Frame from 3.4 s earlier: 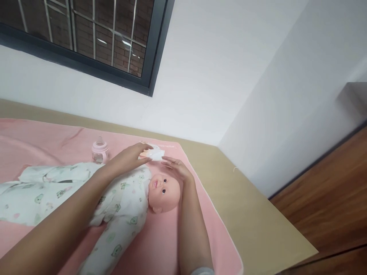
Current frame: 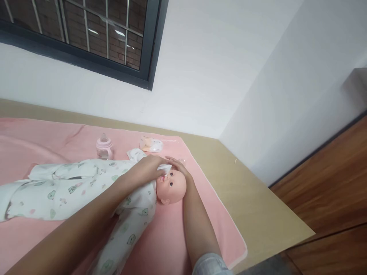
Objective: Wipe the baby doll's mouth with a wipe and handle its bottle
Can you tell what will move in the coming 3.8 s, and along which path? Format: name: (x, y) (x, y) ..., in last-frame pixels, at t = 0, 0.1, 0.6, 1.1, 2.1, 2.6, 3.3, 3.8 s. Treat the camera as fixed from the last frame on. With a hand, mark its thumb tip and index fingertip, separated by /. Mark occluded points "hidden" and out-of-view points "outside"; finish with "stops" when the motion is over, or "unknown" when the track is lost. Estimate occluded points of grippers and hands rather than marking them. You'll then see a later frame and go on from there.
left hand: (162, 172)/(165, 175) (162, 172)/(166, 175) (161, 175)/(166, 176) (158, 177)/(160, 179) (154, 173)/(156, 176) (156, 171)/(158, 174) (161, 172)/(165, 175) (160, 175)/(164, 179)

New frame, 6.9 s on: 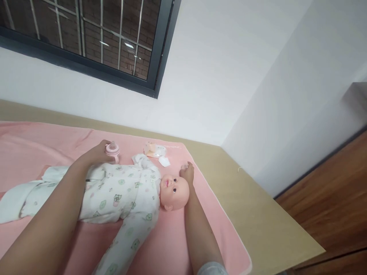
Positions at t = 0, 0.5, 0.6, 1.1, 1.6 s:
baby bottle with pink collar: (112, 153) (112, 153) (113, 152) (138, 148) (154, 154)
clear plastic bottle cap: (185, 167) (185, 167) (184, 168) (182, 145) (167, 146)
left hand: (115, 158)/(112, 146) (115, 156)/(115, 150) (117, 155)/(116, 148) (142, 153)/(139, 134) (159, 163)/(158, 142)
right hand: (184, 170)/(188, 163) (184, 169)/(188, 163) (183, 169)/(189, 162) (177, 148)/(184, 139) (159, 155)/(168, 136)

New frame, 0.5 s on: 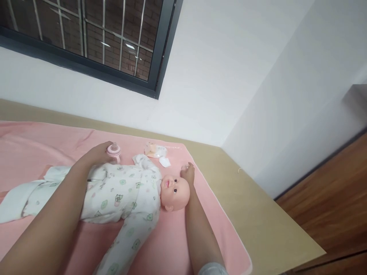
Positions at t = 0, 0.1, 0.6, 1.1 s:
baby bottle with pink collar: (113, 154) (114, 152) (139, 148) (155, 154)
clear plastic bottle cap: (185, 168) (185, 168) (183, 145) (168, 147)
left hand: (116, 157)/(116, 151) (118, 155)/(117, 148) (144, 153)/(140, 135) (160, 163)/(159, 143)
right hand: (184, 170)/(188, 163) (184, 170)/(189, 163) (178, 149)/(185, 140) (160, 155)/(169, 137)

